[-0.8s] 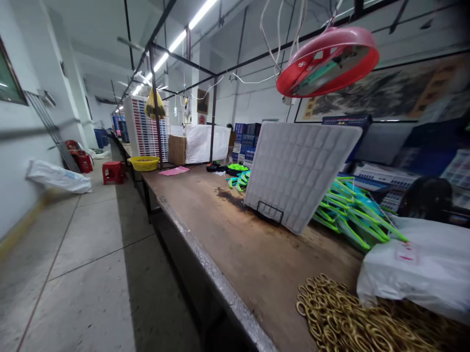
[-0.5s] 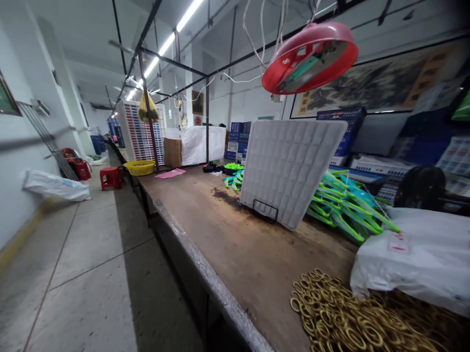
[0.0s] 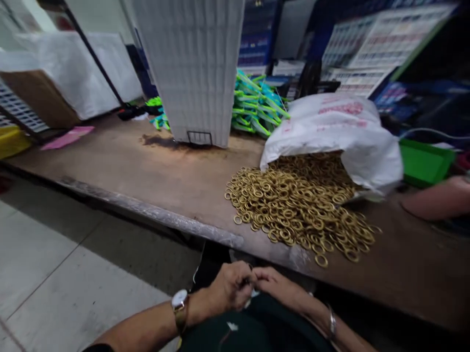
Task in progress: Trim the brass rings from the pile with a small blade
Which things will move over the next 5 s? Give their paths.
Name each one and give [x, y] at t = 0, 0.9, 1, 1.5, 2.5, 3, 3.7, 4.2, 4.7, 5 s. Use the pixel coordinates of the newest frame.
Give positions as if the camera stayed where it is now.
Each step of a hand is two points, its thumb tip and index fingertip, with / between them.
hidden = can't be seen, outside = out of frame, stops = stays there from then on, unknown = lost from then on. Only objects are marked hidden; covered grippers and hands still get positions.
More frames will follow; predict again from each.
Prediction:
small blade with white-wrapped handle: hidden [254, 289] [255, 290] [259, 298] [260, 277] [270, 268] [283, 256] [273, 267] [279, 274] [279, 278]
left hand: [251, 286]/[254, 288] [246, 290]/[245, 293] [247, 291]/[246, 293] [251, 299]/[248, 295] unknown
right hand: [252, 283]/[252, 292] [268, 290]/[259, 291] [272, 292]/[261, 292] [284, 299]/[271, 300] [276, 297]/[268, 296] unknown

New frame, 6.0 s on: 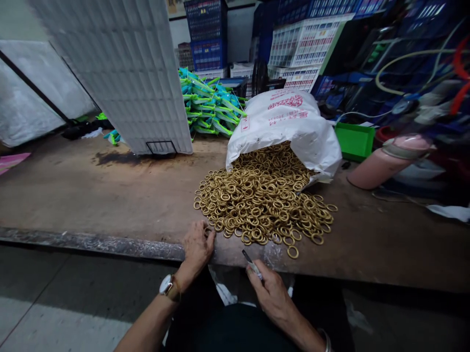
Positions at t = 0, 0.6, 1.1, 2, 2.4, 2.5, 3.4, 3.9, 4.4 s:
small blade with white-wrapped handle: [253, 266] [260, 272] [263, 268] [261, 272] [250, 281] [250, 281] [248, 283] [286, 247] [295, 244]
brass ring: [208, 230] [240, 272] [249, 280] [247, 283] [242, 276] [241, 275] [240, 277] hidden hidden
left hand: [212, 230]/[208, 228] [241, 265]/[239, 264] [248, 280]/[250, 275] [248, 284]/[247, 293] [245, 282]/[244, 288] [244, 282]/[244, 288] [243, 286]/[243, 296] [239, 279]/[241, 293] [240, 269]/[238, 283]
right hand: [249, 268]/[249, 278] [249, 270]/[247, 273] [250, 273]/[253, 286] [252, 269]/[250, 283] [258, 291]/[248, 290] [259, 293]/[248, 290] [258, 292]/[247, 289] [286, 253]/[285, 247] [297, 248]/[297, 242]

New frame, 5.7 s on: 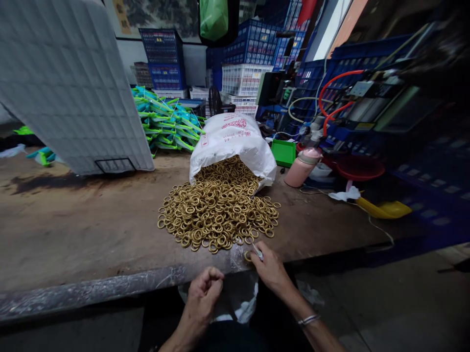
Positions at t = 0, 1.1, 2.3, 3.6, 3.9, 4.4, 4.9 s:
small blade with white-wrapped handle: [258, 252] [228, 265] [218, 282] [213, 247] [214, 247] [227, 238] [225, 231]
brass ring: [248, 256] [213, 282] [202, 282] hidden hidden hidden hidden
left hand: [224, 279]/[223, 280] [215, 284]/[220, 290] [207, 280]/[210, 290] [195, 273]/[194, 287] unknown
right hand: [253, 252]/[253, 256] [215, 271]/[217, 280] [224, 288]/[214, 287] [221, 249]/[213, 251] [222, 250]/[214, 247] [220, 236]/[219, 241] [213, 234]/[217, 242]

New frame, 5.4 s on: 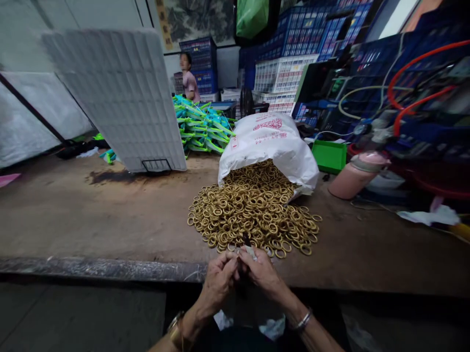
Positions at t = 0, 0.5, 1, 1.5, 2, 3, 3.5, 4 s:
small blade with white-wrapped handle: [250, 249] [250, 254] [239, 268] [238, 270] [253, 255] hidden [247, 258] [246, 265]
brass ring: [236, 254] [237, 262] [231, 263] [228, 266] hidden hidden hidden hidden
left hand: [238, 258]/[240, 268] [234, 261]/[237, 273] [233, 265]/[232, 272] [232, 268]/[231, 277] [229, 272]/[234, 287] [226, 258]/[228, 260] [231, 263]/[228, 271] [231, 268]/[227, 279]
right hand: [239, 250]/[243, 261] [239, 253]/[241, 267] [248, 276]/[236, 270] [248, 275]/[238, 272] [259, 258]/[254, 256] unknown

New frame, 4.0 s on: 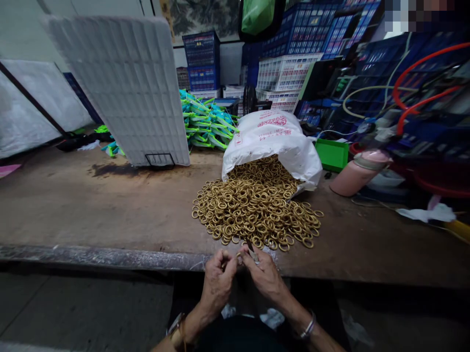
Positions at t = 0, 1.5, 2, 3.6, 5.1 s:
small blade with white-wrapped handle: [253, 254] [242, 265] [240, 265] hidden [238, 261]
brass ring: [239, 257] [231, 261] [230, 262] hidden hidden
brass ring: [246, 245] [246, 245] [246, 245] hidden [229, 258]
left hand: [238, 257]/[234, 267] [237, 260]/[235, 270] [236, 265]/[237, 275] [235, 248]/[234, 261] [232, 256]/[231, 265]
right hand: [241, 251]/[240, 259] [249, 271]/[239, 268] [248, 270]/[239, 269] [237, 249]/[235, 248] [247, 267]/[237, 263]

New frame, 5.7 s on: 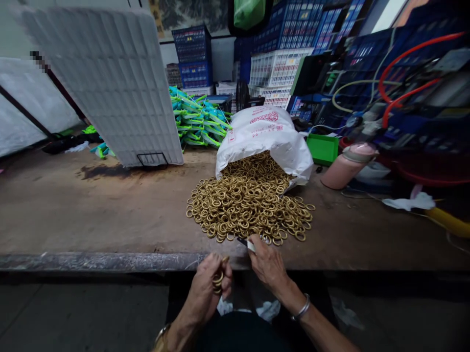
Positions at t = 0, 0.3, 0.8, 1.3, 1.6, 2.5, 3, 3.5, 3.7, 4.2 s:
small blade with white-wrapped handle: [249, 244] [249, 245] [248, 249] [242, 247] [239, 257] [249, 243] [254, 244] [252, 243] [249, 246] [243, 251]
brass ring: [244, 246] [241, 249] [234, 253] [230, 257] [219, 263] [231, 264] hidden hidden hidden hidden
brass ring: hidden hidden hidden hidden [250, 241] [249, 245] [248, 247] [241, 255] [236, 262] [221, 268]
left hand: [222, 256]/[224, 269] [222, 256]/[225, 258] [229, 251]/[231, 259] [232, 256]/[233, 267] [230, 255]/[228, 263] [231, 257]/[237, 269] [228, 261]/[231, 263] [232, 257]/[235, 255] [236, 263]/[240, 262] [234, 260]/[234, 269]
right hand: [252, 248]/[248, 245] [255, 247]/[251, 243] [237, 248]/[237, 250] [234, 247]/[233, 254] [239, 258]/[235, 262] [255, 246]/[252, 237] [252, 245]/[250, 246] [240, 250]/[243, 250] [237, 251]/[238, 254] [234, 251]/[236, 262]

